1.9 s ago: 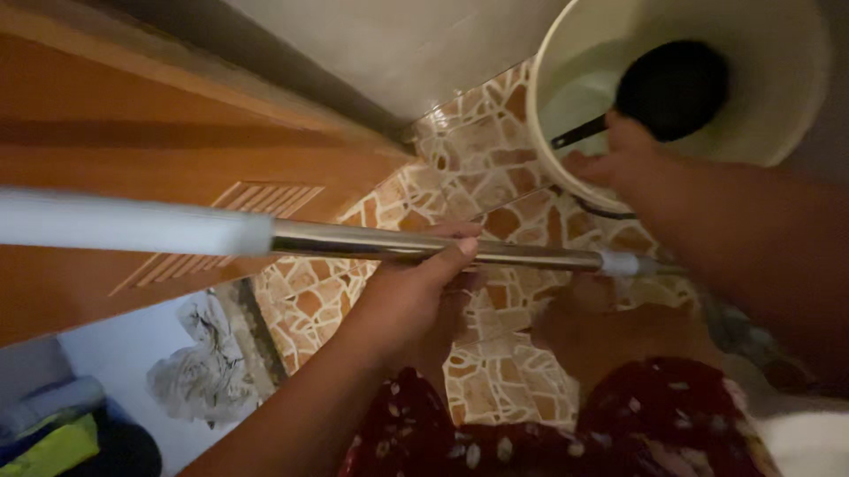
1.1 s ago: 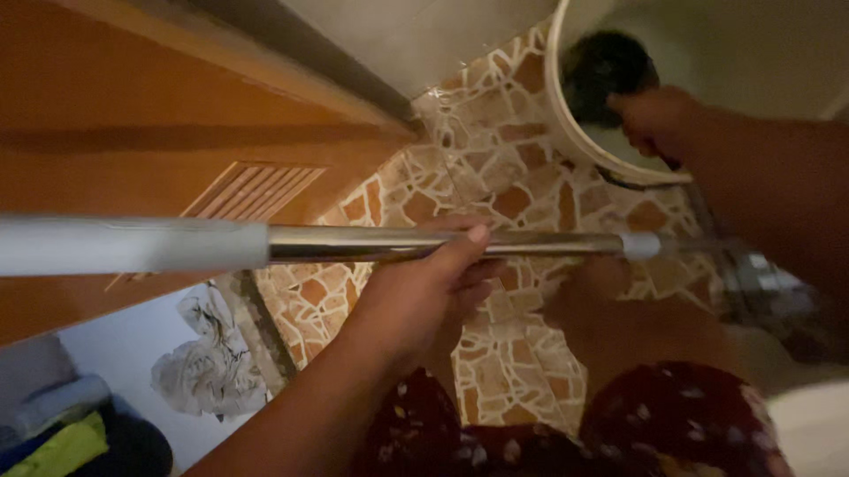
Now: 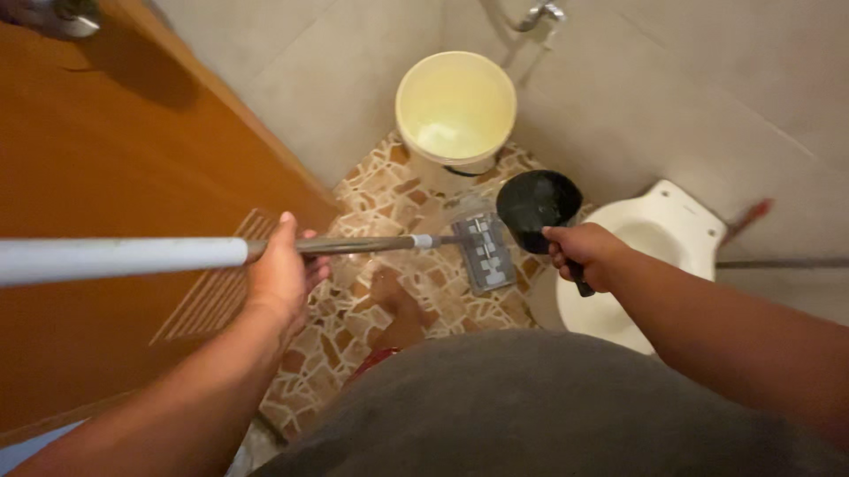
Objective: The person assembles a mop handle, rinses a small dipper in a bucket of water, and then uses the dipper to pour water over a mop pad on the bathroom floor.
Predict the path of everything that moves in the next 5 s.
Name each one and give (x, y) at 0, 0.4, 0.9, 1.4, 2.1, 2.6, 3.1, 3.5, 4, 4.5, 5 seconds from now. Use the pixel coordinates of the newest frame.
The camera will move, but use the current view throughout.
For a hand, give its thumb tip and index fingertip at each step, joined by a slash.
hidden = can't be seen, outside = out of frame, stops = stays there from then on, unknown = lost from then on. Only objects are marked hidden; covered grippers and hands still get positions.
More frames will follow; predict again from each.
flat mop with steel pole and pale blue grip: (374, 244) (410, 249) (218, 322) (363, 374) (434, 390) (497, 415) (341, 348) (381, 375) outside outside (576, 445)
black plastic dipper: (540, 212) (651, 313) outside outside outside outside outside outside outside outside outside
left hand: (291, 214)/(319, 232) (346, 218)/(356, 228) (127, 283)/(145, 294) (332, 316)/(332, 316) (414, 320)/(408, 329) (488, 338)/(473, 331) (271, 261)/(294, 278) (350, 313)/(345, 319) (484, 438)/(474, 436) (551, 433)/(532, 428) (575, 385)/(542, 356)
right hand: (545, 230)/(556, 244) (595, 265)/(600, 275) (500, 320)/(502, 329) (515, 424)/(510, 428) outside outside outside outside outside outside outside

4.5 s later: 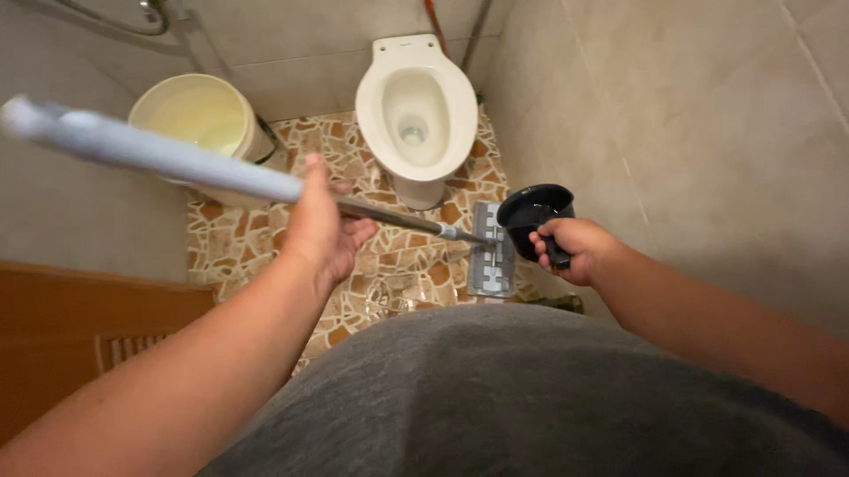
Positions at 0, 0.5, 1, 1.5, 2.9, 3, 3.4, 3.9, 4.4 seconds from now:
flat mop with steel pole and pale blue grip: (401, 220) (395, 171) (414, 166) (283, 268) (112, 363) (125, 343) (152, 277) (50, 422) (66, 380)
black plastic dipper: (535, 219) (526, 200) (552, 197) (442, 228) (311, 238) (323, 232) (349, 192) (216, 231) (298, 235)
left hand: (313, 154)/(349, 185) (312, 119)/(326, 145) (378, 139)/(373, 155) (173, 250)/(192, 251) outside/(2, 407) (30, 375)/(33, 379) (100, 302)/(84, 305) outside outside
right hand: (539, 229)/(534, 233) (537, 212)/(532, 215) (557, 211)/(552, 215) (447, 248)/(446, 254) (327, 244)/(326, 251) (337, 237)/(335, 243) (359, 212)/(358, 215) (243, 254)/(241, 257) (314, 240)/(313, 241)

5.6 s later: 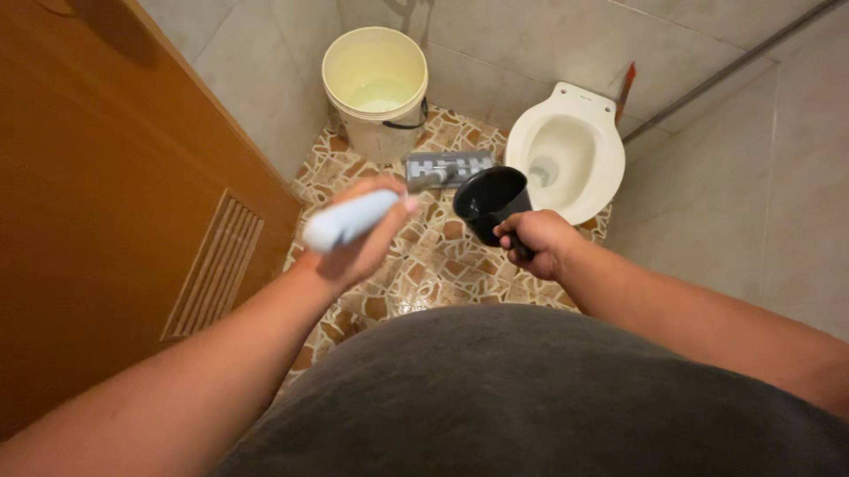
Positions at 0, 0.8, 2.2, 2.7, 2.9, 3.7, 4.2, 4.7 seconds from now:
flat mop with steel pole and pale blue grip: (419, 186) (424, 170) (514, 290) (490, 187) (464, 144) (426, 101) (412, 91) (411, 70)
black plastic dipper: (492, 204) (516, 219) (590, 265) (533, 133) (505, 78) (373, 26) (368, 46) (352, 68)
left hand: (413, 208)/(408, 204) (412, 188)/(403, 177) (502, 199)/(491, 198) (425, 99)/(427, 119) (383, 48)/(389, 71) (365, 50)/(371, 75) (352, 49)/(358, 69) (350, 38)/(357, 59)
right hand: (500, 227)/(499, 230) (521, 243)/(521, 245) (569, 296)/(571, 293) (547, 158)/(541, 161) (520, 105)/(516, 110) (385, 58)/(386, 53) (361, 72)/(367, 73) (352, 82)/(367, 84)

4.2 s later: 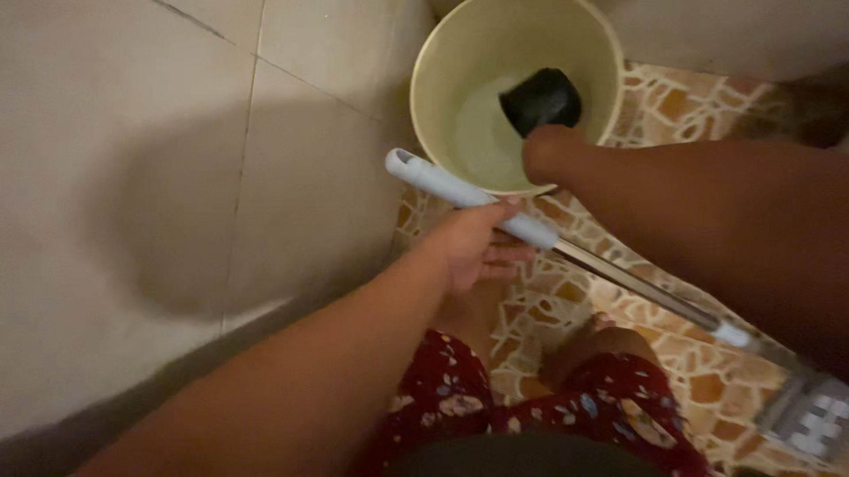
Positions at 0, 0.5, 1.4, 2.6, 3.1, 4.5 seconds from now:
flat mop with steel pole and pale blue grip: (639, 288) (645, 278) (646, 301) outside outside outside
black plastic dipper: (541, 103) (512, 131) (670, 187) outside outside outside
left hand: (514, 202)/(525, 218) (510, 199)/(524, 214) (530, 225)/(534, 217) unknown
right hand: (528, 158)/(539, 146) (514, 159)/(537, 151) (709, 271)/(713, 295) outside outside outside

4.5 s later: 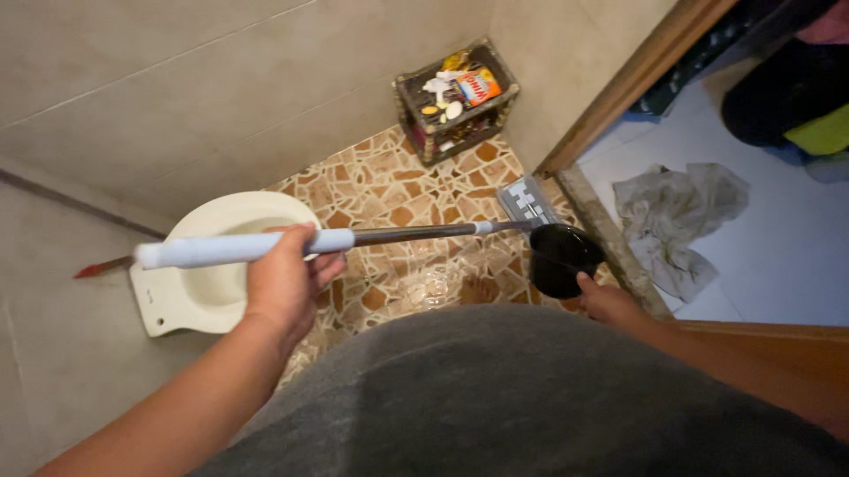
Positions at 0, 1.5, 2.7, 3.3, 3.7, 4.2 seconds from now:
flat mop with steel pole and pale blue grip: (418, 233) (395, 285) (376, 242) (356, 229) (255, 294) (233, 271)
black plastic dipper: (564, 261) (581, 313) (531, 235) (508, 228) (446, 249) (435, 210)
left hand: (308, 228)/(310, 228) (272, 268)/(280, 270) (197, 214)/(258, 223) (220, 204)/(247, 214) (50, 294)/(86, 293) (161, 234)/(150, 222)
right hand: (580, 275)/(583, 306) (591, 315)/(587, 332) (545, 236)/(550, 249) (520, 228)/(525, 240) (458, 244)/(465, 256) (445, 203)/(449, 207)

